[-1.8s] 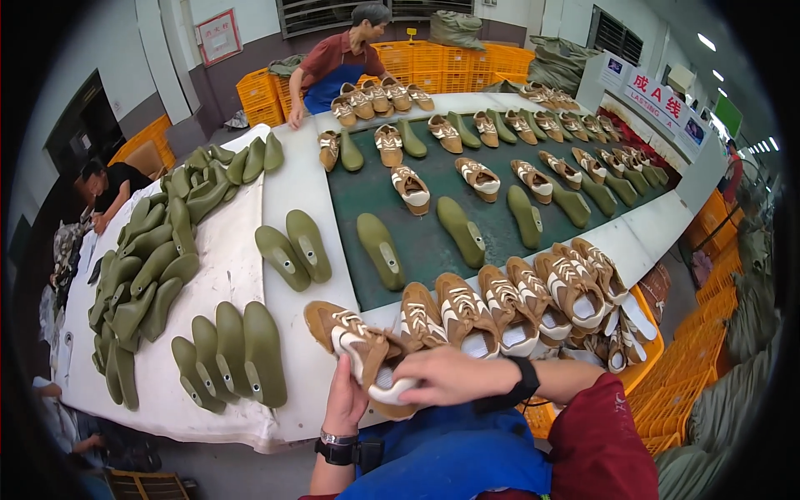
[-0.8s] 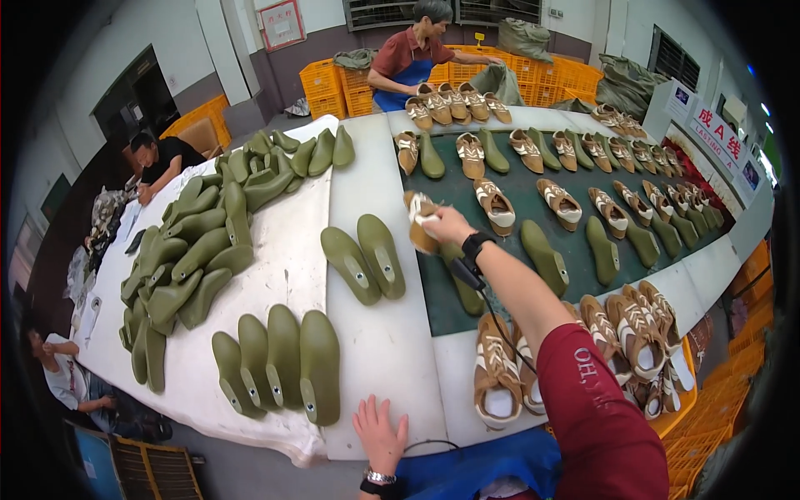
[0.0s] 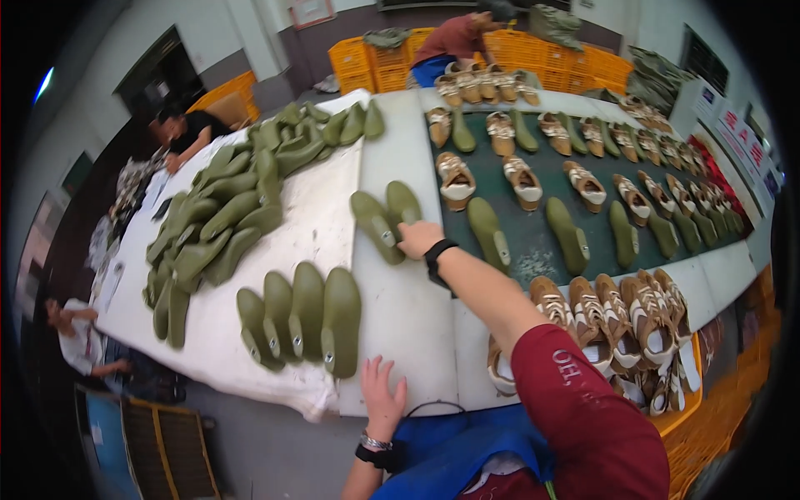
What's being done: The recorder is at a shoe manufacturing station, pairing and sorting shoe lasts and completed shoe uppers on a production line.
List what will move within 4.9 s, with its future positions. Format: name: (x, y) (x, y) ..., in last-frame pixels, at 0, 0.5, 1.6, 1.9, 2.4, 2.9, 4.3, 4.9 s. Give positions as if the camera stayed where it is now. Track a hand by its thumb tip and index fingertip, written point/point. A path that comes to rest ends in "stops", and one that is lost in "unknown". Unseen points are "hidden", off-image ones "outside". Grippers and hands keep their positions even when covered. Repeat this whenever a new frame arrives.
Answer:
green shoe last: (256, 329) (256, 327) (318, 308) (319, 309) (316, 311) (314, 310) (324, 305) (325, 320)
green shoe last: (281, 316) (282, 316) (356, 312) stops
green shoe last: (308, 310) (308, 313) (389, 292) (390, 292) (386, 290) (387, 290) (393, 284) (390, 296)
green shoe last: (341, 321) (341, 320) (423, 312) (424, 311) (424, 311) (424, 309) (423, 312) (425, 323)
left hand: (402, 380)/(389, 362) (264, 321)/(245, 316) (357, 332)/(334, 325) (350, 321)/(328, 317) (347, 320)/(327, 316) (349, 317)/(329, 315) (328, 321)/(315, 319) (315, 316)/(301, 312)
right hand: (404, 241)/(407, 232) (327, 331)/(324, 303) (387, 333)/(387, 293) (382, 329)/(384, 292) (383, 329)/(384, 293) (386, 326)/(387, 289) (370, 331)/(373, 296) (497, 426)/(479, 400)

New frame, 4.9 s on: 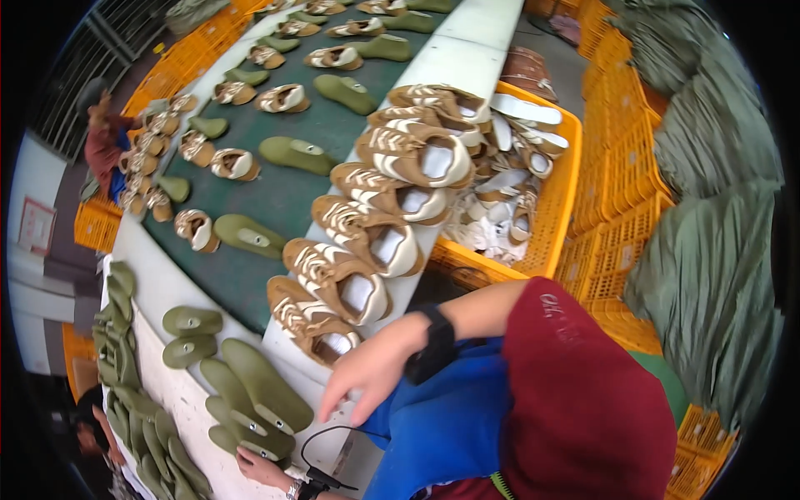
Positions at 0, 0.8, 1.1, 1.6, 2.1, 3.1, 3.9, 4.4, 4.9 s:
brown and white sneaker upper: hidden (524, 219) (506, 217) (431, 111) (257, 435) (250, 406) (260, 401) (303, 299) (344, 242)
left hand: (241, 452)/(240, 456) (251, 439)/(237, 440) (256, 453)/(242, 455) (263, 447)/(248, 446) (292, 440)/(262, 428) (281, 445)/(248, 455) (287, 435)/(283, 429) (317, 398)/(283, 383) (339, 368)/(311, 354)
right hand: (359, 423)/(326, 419) (505, 247)/(506, 248) (508, 215)/(512, 219) (539, 159)/(551, 164) (303, 452)/(280, 454) (298, 416)/(280, 434) (286, 400)/(251, 385) (312, 285)/(279, 255) (437, 187)/(416, 180)

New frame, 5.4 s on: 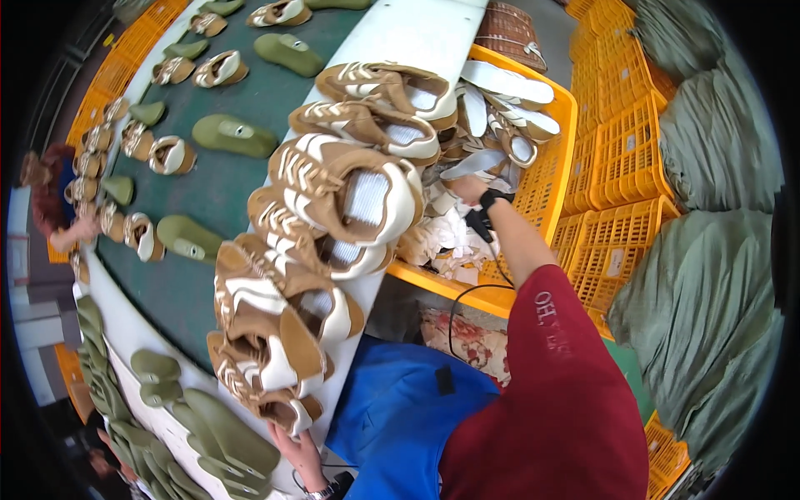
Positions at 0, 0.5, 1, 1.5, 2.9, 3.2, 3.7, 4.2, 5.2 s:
brown and white sneaker upper: hidden hidden (494, 188) (184, 362) (247, 481) (248, 484) (252, 473) (232, 486) (258, 385)
left hand: (301, 423)/(277, 411) (303, 428)/(277, 419) (310, 419)/(282, 405) (295, 471)/(237, 458) (240, 493)/(236, 493) (257, 491)/(239, 486) (275, 478)/(247, 480) (234, 489)/(223, 490) (255, 415)/(239, 399)
right hand: (458, 192)/(463, 195) (403, 180)/(408, 166) (516, 191)/(513, 191) (366, 414)/(309, 402) (276, 484)/(272, 495) (256, 475)/(226, 477) (249, 462)/(213, 452) (257, 490)/(229, 489) (471, 192)/(462, 192)

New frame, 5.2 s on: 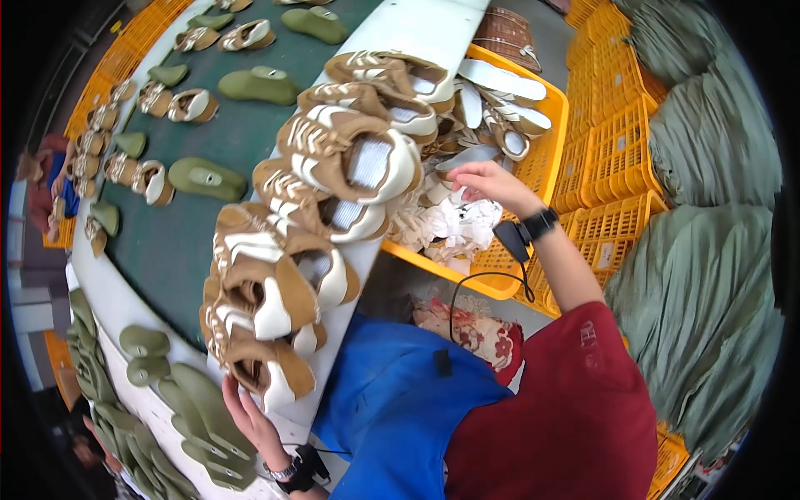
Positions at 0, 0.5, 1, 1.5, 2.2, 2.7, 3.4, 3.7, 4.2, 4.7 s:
brown and white sneaker upper: (469, 105) (471, 110) (491, 141) (300, 444) (220, 442) (294, 219) stops
brown and white sneaker upper: hidden hidden hidden hidden hidden hidden hidden (423, 229) (406, 230) (554, 151)
left hand: (242, 393)/(227, 376) (269, 393)/(233, 384) (268, 389)/(238, 375) (230, 485)/(247, 423) (258, 467)/(213, 455) (281, 418)/(254, 403) (266, 414)/(254, 402) (266, 408)/(263, 399) (284, 420)/(269, 405) (263, 420)/(249, 406)
right hand: (459, 174)/(451, 175) (467, 121)/(463, 125) (524, 196)/(523, 194) (289, 299)/(268, 305) (246, 455)/(216, 462) (318, 206)/(281, 188) (450, 214)/(454, 199) (437, 248)/(440, 243) (421, 251)/(424, 249) (556, 150)/(567, 137)

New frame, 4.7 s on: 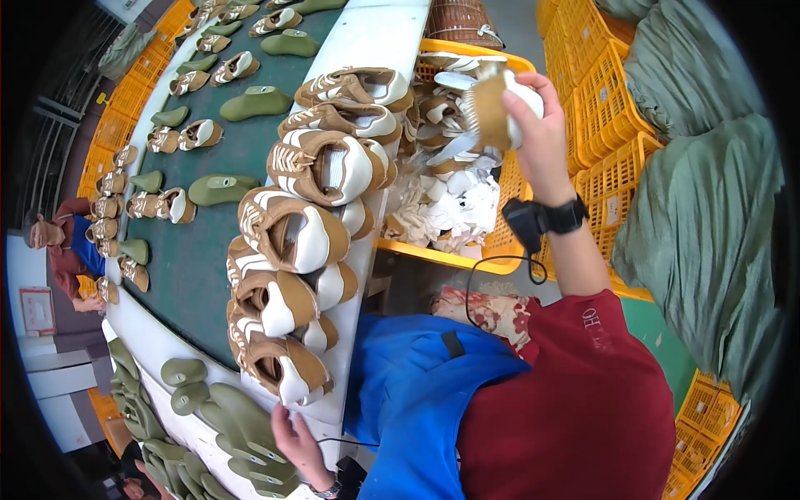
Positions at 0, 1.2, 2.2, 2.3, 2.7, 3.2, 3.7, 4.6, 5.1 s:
brown and white sneaker upper: (498, 110) (272, 386) (280, 387) (282, 387) (275, 375) (285, 398) (292, 429) (330, 387) (336, 387)
green shoe last: (184, 371) (184, 371) (184, 371) (184, 371) (184, 371) (184, 371) (184, 371) (177, 375) (202, 261)
left hand: (293, 420)/(280, 408) (255, 463)/(246, 459) (275, 468)/(260, 460) (284, 469)/(276, 466) (271, 454)/(236, 452) (249, 459)/(219, 458) (268, 480)/(252, 481) (322, 428)/(306, 425) (330, 427)/(312, 424)
right hand: (497, 109)/(507, 93) (267, 452)/(245, 464) (266, 443)/(227, 447) (253, 433)/(210, 428) (251, 428)/(212, 425) (255, 448)/(227, 449) (226, 395)/(210, 391) (194, 371)/(187, 377) (211, 271)/(206, 272)

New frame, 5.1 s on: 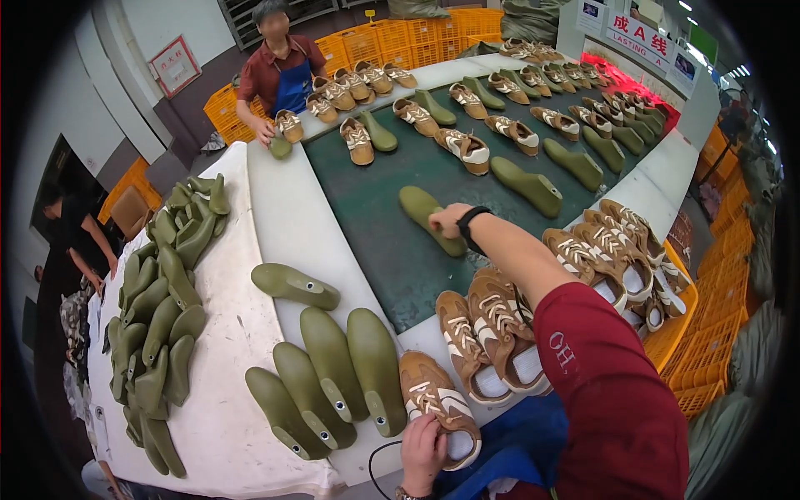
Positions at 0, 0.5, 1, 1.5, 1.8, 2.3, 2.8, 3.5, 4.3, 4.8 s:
brown and white sneaker upper: (438, 406) (431, 410) (380, 345) (421, 205) (414, 206) (410, 205) (431, 202) stops
brown and white sneaker upper: hidden hidden hidden hidden hidden hidden hidden (619, 319) (619, 349) (454, 371)
green shoe last: (431, 219) (449, 220) (470, 214) stops
left hand: (442, 434)/(438, 421) (426, 431)/(418, 421) (389, 388)/(370, 378) (359, 390)/(321, 380) (359, 400)/(320, 387) (348, 397)/(313, 385) (338, 398)/(310, 387) (301, 403)/(272, 397) (328, 402)/(303, 391) (494, 463)/(424, 417)
right hand: (445, 235)/(434, 230) (451, 236)/(443, 230) (456, 431)/(429, 421) (434, 213)/(423, 206) (429, 223)/(422, 215) (425, 208)/(412, 199) (675, 305)/(659, 301) (623, 326)/(625, 327) (631, 349)/(623, 348) (539, 449)/(541, 442)

